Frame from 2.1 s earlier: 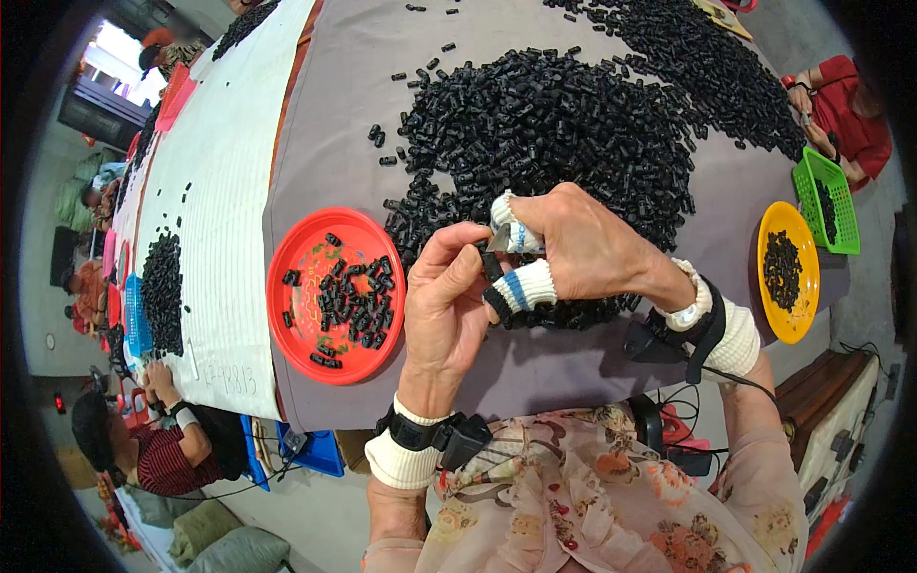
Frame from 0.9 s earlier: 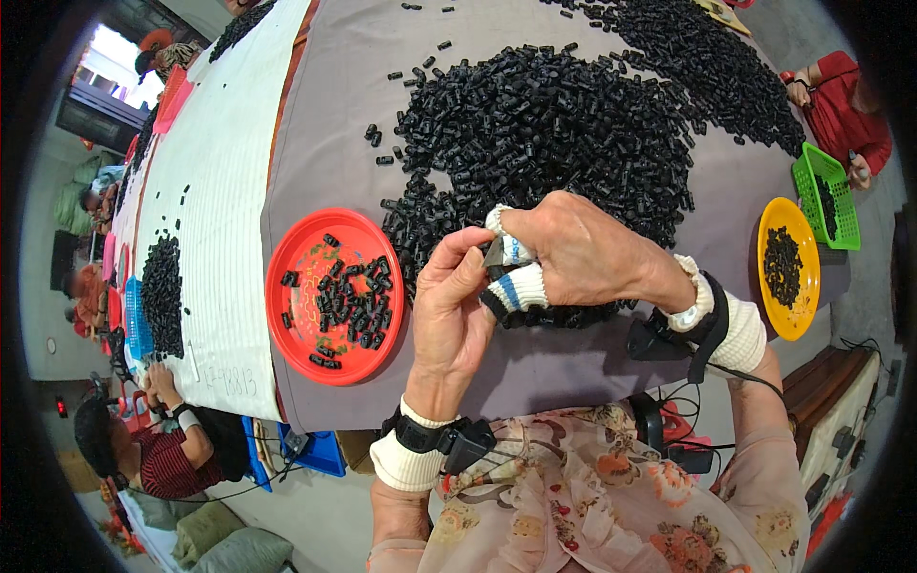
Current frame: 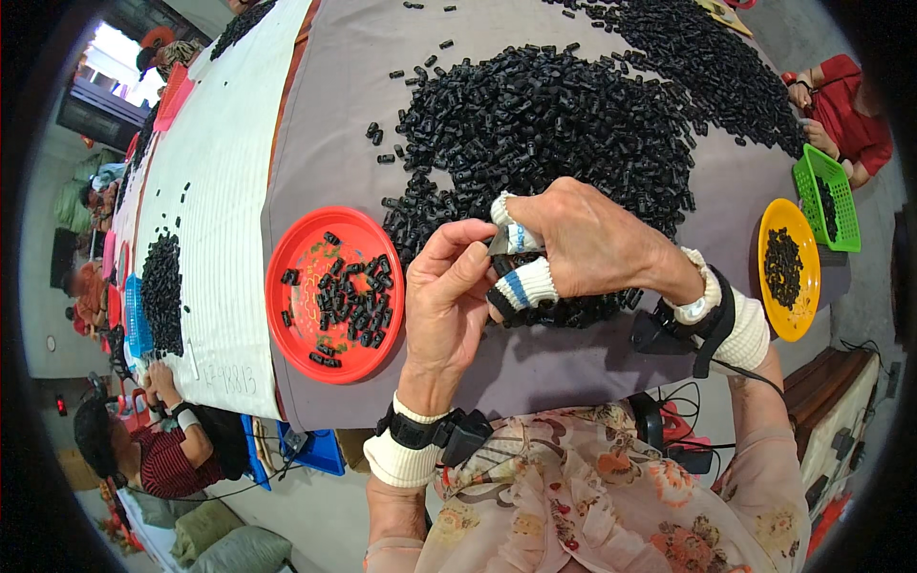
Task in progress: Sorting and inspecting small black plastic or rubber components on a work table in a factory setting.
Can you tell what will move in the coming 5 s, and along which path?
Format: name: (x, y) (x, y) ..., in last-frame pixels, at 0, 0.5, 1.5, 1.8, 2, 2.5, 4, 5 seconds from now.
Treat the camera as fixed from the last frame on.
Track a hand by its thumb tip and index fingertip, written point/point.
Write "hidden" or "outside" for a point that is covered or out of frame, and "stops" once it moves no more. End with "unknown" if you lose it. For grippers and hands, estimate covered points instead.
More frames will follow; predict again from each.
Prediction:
small black component: (497, 265) (493, 260) (495, 260) (494, 256) (494, 247) (499, 244) (483, 244) (491, 256)
left hand: (475, 244)/(484, 224) (473, 242)/(480, 221) (476, 245)/(482, 222) (470, 247)/(476, 210) (481, 255)/(477, 210) (498, 246)/(485, 210) (465, 240)/(468, 214) (476, 242)/(476, 216)
right hand: (503, 292)/(533, 241) (498, 292)/(530, 244) (502, 289)/(527, 241) (511, 277)/(507, 227) (508, 270)/(504, 226) (510, 265)/(512, 225) (489, 265)/(499, 223) (490, 282)/(516, 239)

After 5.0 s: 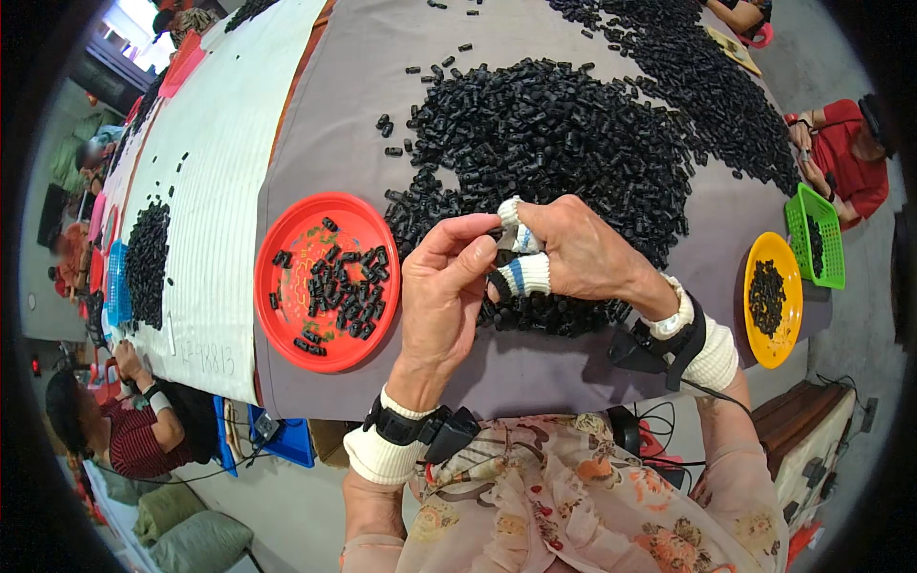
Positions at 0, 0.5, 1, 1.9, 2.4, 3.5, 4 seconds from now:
small metal trimming blade: (506, 239) (504, 238) (508, 239) (563, 212) (534, 228) (551, 240) (532, 240)
small black component: hidden hidden hidden (516, 274) (512, 248) (509, 249) (496, 247)
left hand: (487, 241)/(488, 216) (486, 246)/(487, 222) (468, 245)/(472, 219) (509, 277)/(515, 258) (509, 263)/(500, 237) (499, 252)/(496, 220) (478, 241)/(486, 214)
right hand: (496, 281)/(523, 243) (497, 287)/(528, 245) (497, 283)/(518, 244) (568, 239)/(565, 227) (533, 255)/(522, 230) (521, 269)/(527, 239) (507, 276)/(518, 243)

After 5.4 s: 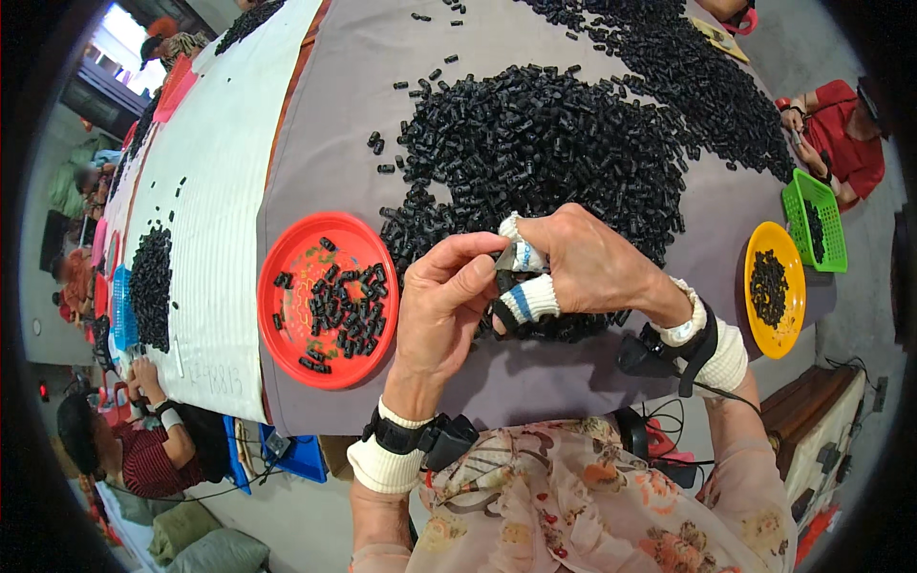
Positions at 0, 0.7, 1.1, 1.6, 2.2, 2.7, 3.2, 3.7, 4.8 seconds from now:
left hand: (484, 258)/(497, 239) (482, 256)/(491, 238) (485, 258)/(495, 239) (479, 259)/(489, 240) (482, 263)/(491, 243) (479, 259)/(488, 239) (482, 261)/(474, 224) (480, 254)/(480, 228) (478, 255)/(485, 231)
right hand: (503, 313)/(529, 266) (494, 307)/(523, 266) (500, 313)/(529, 264) (494, 306)/(522, 266) (498, 316)/(530, 266) (503, 308)/(522, 264) (504, 288)/(495, 241) (501, 285)/(499, 242) (498, 293)/(526, 252)

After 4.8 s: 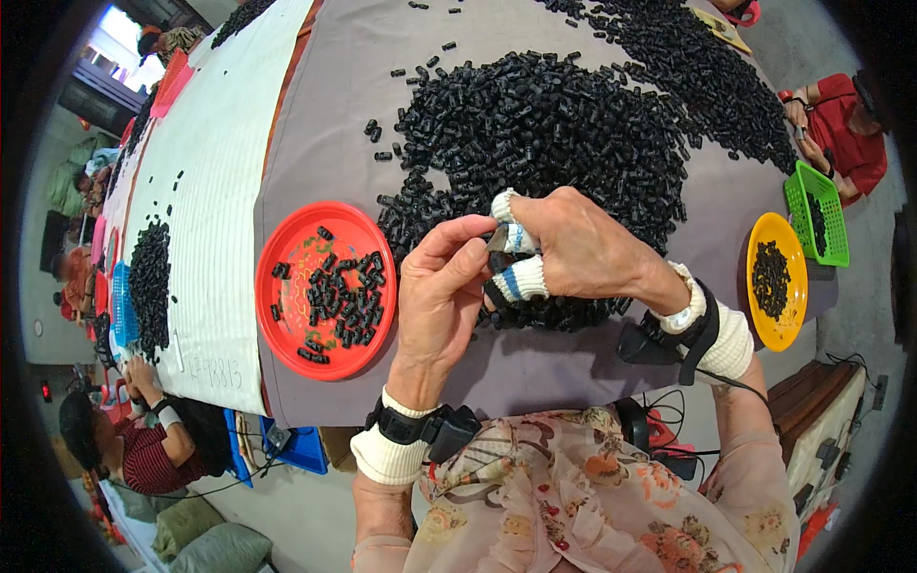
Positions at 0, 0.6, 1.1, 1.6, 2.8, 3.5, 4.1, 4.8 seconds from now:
right hand: (497, 282)/(525, 240) (503, 287)/(530, 240) (500, 280)/(526, 241) (505, 283)/(524, 240) (508, 279)/(491, 223) (500, 275)/(501, 228) (498, 278)/(502, 232) (499, 276)/(495, 226)

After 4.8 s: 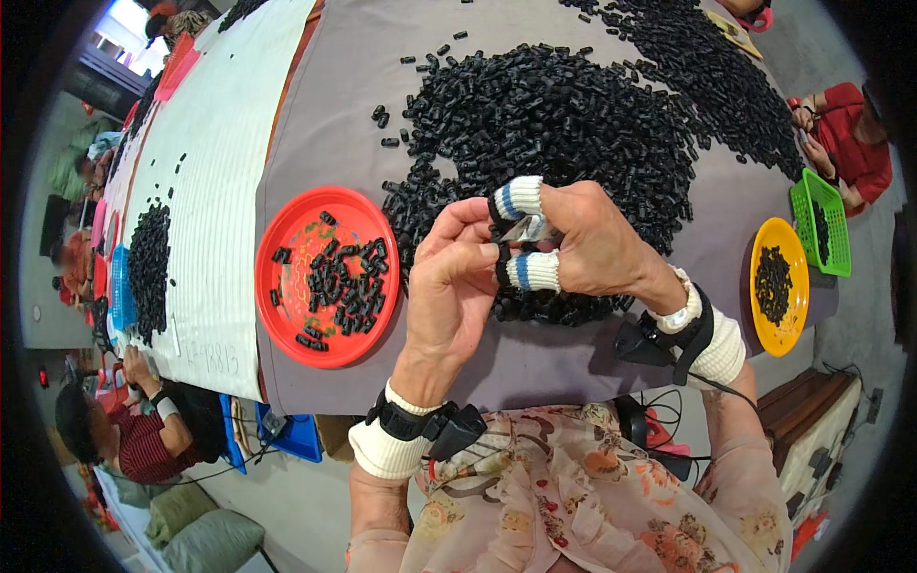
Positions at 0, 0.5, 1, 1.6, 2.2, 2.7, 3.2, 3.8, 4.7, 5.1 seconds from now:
small metal trimming blade: (517, 229) (528, 232) (532, 227) (515, 229) (523, 229) (517, 215) (501, 221) (507, 195) (578, 195) (536, 215)
small black component: (502, 246) (508, 242) (512, 239) (501, 249) (511, 232) (415, 217) (342, 209) stops
small black component: hidden hidden hidden hidden hidden hidden hidden hidden (485, 223) (504, 234)
left hand: (487, 248)/(489, 199) (491, 247)/(493, 202) (497, 235)/(495, 204) (484, 236)/(493, 228) (494, 241)/(494, 241) (452, 270)/(435, 221) (501, 283)/(502, 266) (495, 284)/(499, 260) (481, 229)/(474, 224) (490, 242)/(485, 226)
right hand: (507, 266)/(505, 215) (512, 264)/(508, 217) (518, 260)/(515, 215) (514, 261)/(519, 213) (507, 262)/(502, 211) (491, 248)/(489, 214) (484, 249)/(493, 224) (505, 224)/(520, 202) (576, 223)/(574, 211) (535, 234)/(521, 209)

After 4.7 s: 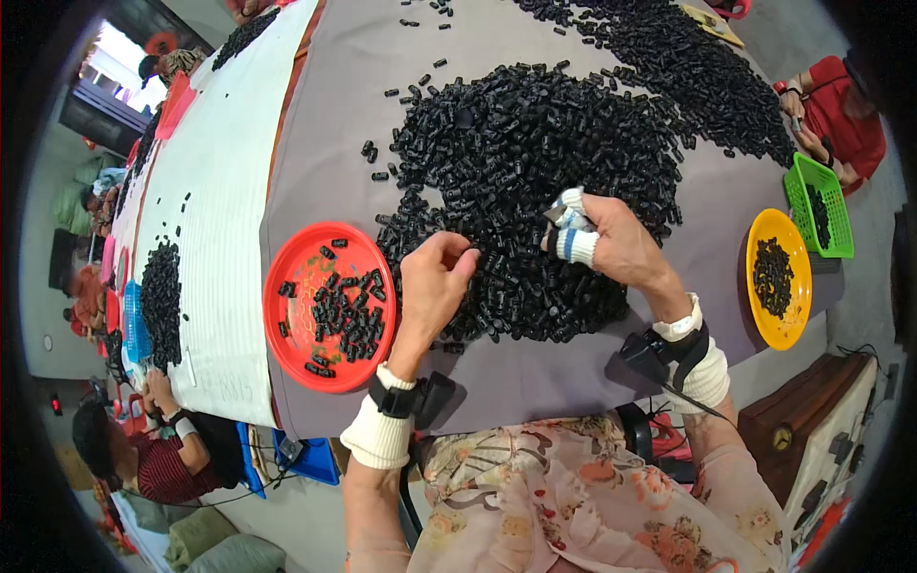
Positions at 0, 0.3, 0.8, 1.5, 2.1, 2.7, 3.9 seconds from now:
small metal trimming blade: (555, 213) (509, 239) (508, 241) (509, 252) stops
small black component: (471, 248) (481, 260) (475, 251) (472, 256) (476, 261) stops
left hand: (468, 254)/(461, 250) (469, 269)/(464, 253) (456, 253)/(459, 229) (473, 268)/(465, 230) (471, 273)/(469, 234) (475, 274)/(473, 236) (465, 271)/(469, 232)
right hand: (554, 242)/(553, 230) (509, 258)/(494, 235) (490, 269)/(488, 242) (493, 280)/(493, 245) (497, 284)/(493, 246) stops

